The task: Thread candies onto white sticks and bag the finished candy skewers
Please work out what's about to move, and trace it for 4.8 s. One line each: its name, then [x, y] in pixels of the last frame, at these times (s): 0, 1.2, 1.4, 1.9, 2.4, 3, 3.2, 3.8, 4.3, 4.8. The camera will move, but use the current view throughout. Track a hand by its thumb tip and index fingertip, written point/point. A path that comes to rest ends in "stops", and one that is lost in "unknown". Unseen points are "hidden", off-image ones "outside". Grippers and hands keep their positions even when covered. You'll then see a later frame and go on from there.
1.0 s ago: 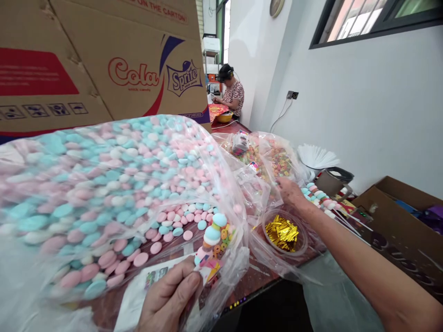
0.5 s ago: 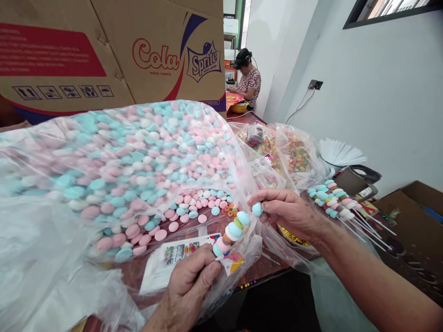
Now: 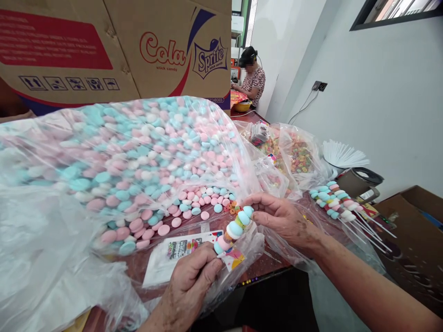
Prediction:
candy skewer on white stick: [232, 233] [222, 236] [220, 237] [226, 229] [231, 229] [248, 237] [246, 243] [241, 250] [242, 252] [236, 255]
round light blue candy: [248, 212] [228, 221] [227, 222] [235, 206] [233, 202] [228, 232] [227, 238] [225, 248] [225, 256] [222, 254]
clear printed candy wrapper: [190, 255] [190, 255] [190, 255] [190, 255] [190, 255] [200, 257] [201, 257] [201, 257] [204, 256] [199, 256]
left hand: [218, 260]/[213, 283] [216, 258]/[216, 275] [213, 257]/[213, 274] [219, 258]/[219, 278] [224, 262]/[226, 277] [201, 248]/[203, 261] [202, 246]/[203, 258] [205, 246]/[204, 258] [209, 245]/[204, 259] [211, 235]/[213, 240]
right hand: [251, 214]/[243, 207] [235, 226]/[222, 215] [234, 225]/[219, 214] [239, 223]/[236, 192] [238, 213]/[234, 193] [249, 243]/[231, 226] [247, 248]/[228, 236] [241, 253]/[230, 250] [241, 257]/[220, 244] [234, 254]/[211, 242]

